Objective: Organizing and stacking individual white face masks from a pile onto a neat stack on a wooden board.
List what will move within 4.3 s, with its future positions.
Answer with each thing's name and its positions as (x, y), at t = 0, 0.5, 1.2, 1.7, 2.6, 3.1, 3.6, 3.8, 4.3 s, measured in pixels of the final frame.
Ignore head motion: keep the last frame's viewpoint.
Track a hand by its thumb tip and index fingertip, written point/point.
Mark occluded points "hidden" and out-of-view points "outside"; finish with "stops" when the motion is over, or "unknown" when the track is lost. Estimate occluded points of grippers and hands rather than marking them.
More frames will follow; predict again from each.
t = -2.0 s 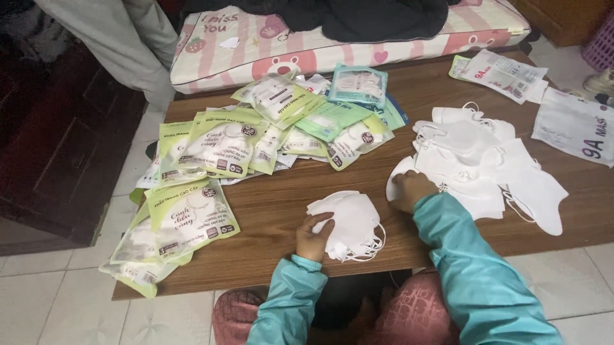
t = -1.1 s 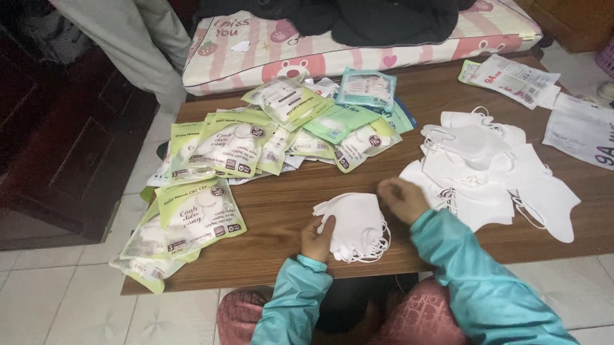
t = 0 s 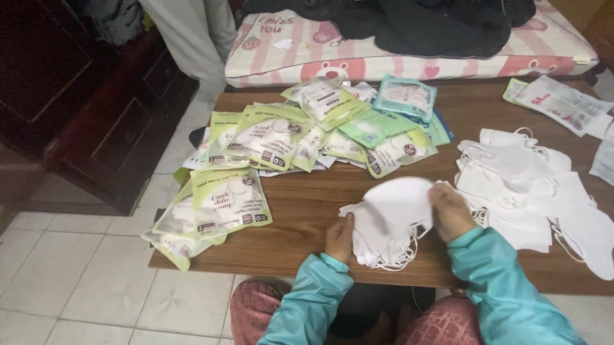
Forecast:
stack of white face masks: (380, 238) (380, 238) (380, 238) (380, 238) (380, 238) (380, 238) (390, 224) (392, 223) (379, 220)
white face mask: (399, 202) (389, 220) (389, 220) (389, 220) hidden hidden hidden hidden hidden
white face mask: hidden (437, 204) (435, 200) (459, 180) (391, 211) (384, 218) (399, 201) (387, 209) (383, 217)
left hand: (348, 213)/(358, 226) (354, 219)/(358, 223) (358, 218)/(360, 219) (375, 205)/(371, 202) (362, 208)/(366, 206) (359, 208)/(364, 209) (352, 207)/(359, 208) (354, 206)/(362, 206) (364, 220)/(360, 203)
right hand: (430, 193)/(427, 192) (437, 221)/(437, 201) (428, 224)/(430, 211) (490, 179)/(492, 172) (414, 191)/(410, 188) (398, 212)/(401, 199) (424, 188)/(426, 187) (408, 198)/(413, 194) (445, 208)/(456, 191)

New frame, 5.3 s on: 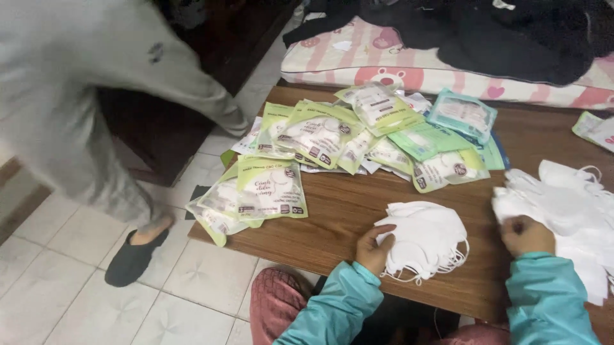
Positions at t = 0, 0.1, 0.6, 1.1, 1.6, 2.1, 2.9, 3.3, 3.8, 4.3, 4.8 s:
white face mask: (514, 206) (485, 216) (474, 215) (481, 216) (449, 237) (414, 248) (414, 248) hidden hidden hidden hidden
white face mask: hidden hidden hidden hidden hidden (486, 210) (484, 211) (419, 236) (414, 241) hidden hidden
white face mask: hidden hidden hidden hidden hidden hidden hidden hidden hidden (485, 218) (423, 235)
left hand: (391, 238)/(394, 227) (388, 234)/(392, 227) (383, 237)/(384, 228) (387, 238)/(392, 229) (382, 231)/(388, 227) (391, 238)/(389, 230) (388, 236)/(393, 229) (377, 226)/(393, 227) (385, 234)/(388, 229) (387, 235)/(385, 220) (380, 227)/(395, 226)
right hand: (502, 226)/(508, 224) (507, 216)/(505, 217) (474, 231)/(486, 210) (503, 219)/(508, 208) (464, 233)/(462, 221) (437, 232)/(435, 221) (496, 210)/(502, 202) (439, 244)/(434, 231) (472, 228)/(471, 213) (500, 224)/(499, 216) (447, 240)/(442, 232)

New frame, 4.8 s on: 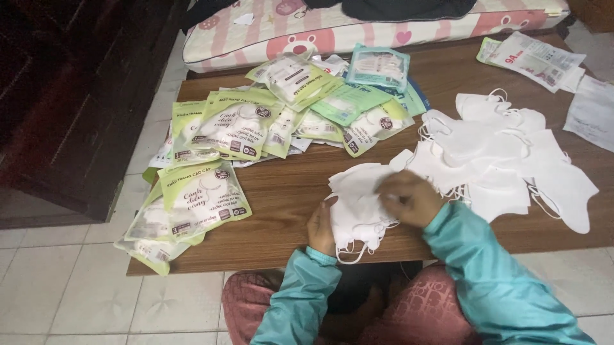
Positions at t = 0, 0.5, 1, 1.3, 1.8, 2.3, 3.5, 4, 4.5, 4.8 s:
white face mask: hidden hidden (425, 165) (426, 164) (417, 175) (419, 176) (365, 210) (365, 210) hidden hidden
white face mask: hidden hidden hidden hidden hidden hidden (421, 172) (420, 172) (357, 202) (341, 206)
left hand: (323, 204)/(337, 198) (338, 211)/(334, 198) stops
right hand: (383, 200)/(378, 194) (410, 170)/(411, 160) (427, 184)/(429, 170) (435, 175)/(436, 168) (428, 187)/(426, 180) (431, 175)/(439, 163) (427, 179)/(439, 158) (429, 174)/(435, 166) (374, 216)/(365, 179) (341, 229)/(333, 188)

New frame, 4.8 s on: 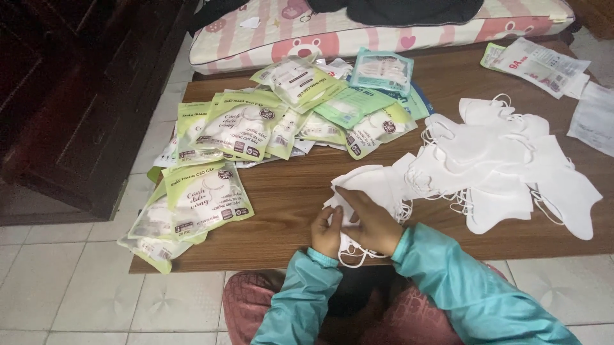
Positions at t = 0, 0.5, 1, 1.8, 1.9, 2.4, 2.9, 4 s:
stack of white face masks: (353, 209) (319, 211) (346, 217) (362, 212) (362, 213) (354, 220) (349, 217) (356, 205)
white face mask: (345, 207) (319, 206) (348, 209) hidden hidden hidden hidden hidden
left hand: (340, 210)/(340, 211) (293, 210)/(294, 215) (324, 213)/(322, 212) (335, 203)/(335, 206) (336, 203)/(335, 205) (344, 213)/(341, 197) (342, 214)/(344, 208) (347, 207)/(344, 204)
right hand: (345, 230)/(338, 189) (357, 221)/(352, 194) (424, 192)/(419, 165) (397, 187)/(405, 184) (397, 191)/(401, 189) (374, 201)/(379, 198) (431, 192)/(436, 169) (342, 237)/(341, 224)

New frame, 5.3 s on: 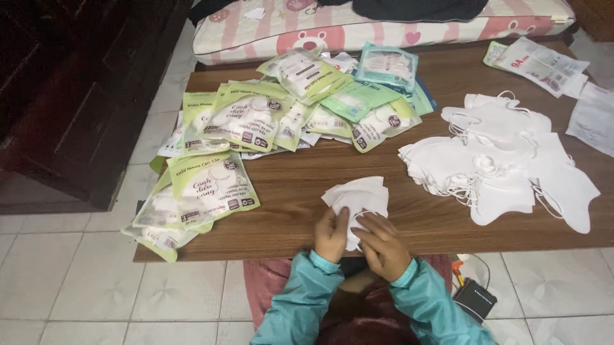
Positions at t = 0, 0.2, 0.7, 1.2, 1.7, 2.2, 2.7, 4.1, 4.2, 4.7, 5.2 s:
stack of white face masks: (359, 205) (324, 205) (330, 212) (354, 215) stops
small bunch of white face masks: hidden (367, 196) (363, 193) (435, 167) (426, 173) (426, 173) (426, 173) hidden hidden hidden hidden
white face mask: hidden hidden hidden hidden (436, 167) (354, 211) (358, 214) hidden hidden hidden hidden
white face mask: hidden hidden hidden hidden hidden hidden hidden (431, 167) (432, 167) (431, 168) (358, 212)
left hand: (346, 212)/(347, 207) (292, 203)/(295, 198) (310, 204)/(316, 197) (335, 205)/(333, 198) (334, 209)/(336, 196) (339, 207)/(334, 198) (340, 211)/(345, 203) (340, 212)/(343, 201) (340, 212)/(342, 202) (340, 211)/(343, 202) (339, 208)/(338, 196)
right hand: (362, 240)/(351, 231) (364, 230)/(359, 224) (358, 204)/(380, 170) (436, 173)/(461, 149) (460, 157)/(466, 147) (376, 204)/(382, 201) (442, 172)/(463, 153) (456, 154)/(478, 135) (450, 160)/(475, 140) (444, 166)/(463, 153) (382, 202)/(387, 190)

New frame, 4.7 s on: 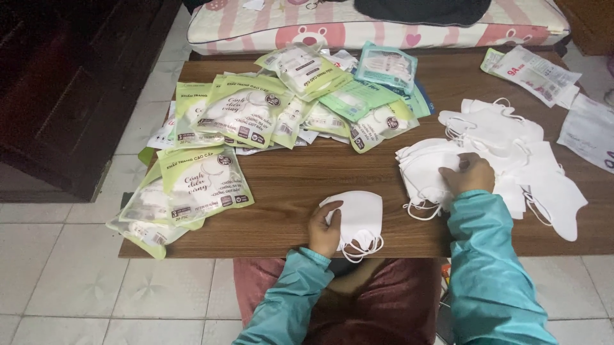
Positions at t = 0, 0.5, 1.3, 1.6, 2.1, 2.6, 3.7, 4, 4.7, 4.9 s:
white face mask: (430, 172) (357, 215) (359, 218) (359, 218) hidden hidden hidden hidden hidden hidden
white face mask: hidden (430, 171) (430, 171) (430, 174) (371, 210) (357, 216) hidden hidden hidden hidden
white face mask: hidden hidden hidden hidden hidden (430, 174) (358, 216) (361, 219) hidden hidden
white face mask: hidden hidden hidden hidden hidden hidden (434, 177) (430, 173) (381, 216) (371, 215)
right hand: (443, 171)/(462, 159) (382, 205)/(388, 193) (417, 194)/(432, 176) (437, 183)/(440, 173) (394, 212)/(396, 211) (397, 203)/(407, 194) (380, 221)/(376, 214) (406, 193)/(412, 181) (386, 222)/(387, 206) (359, 231)/(355, 226)

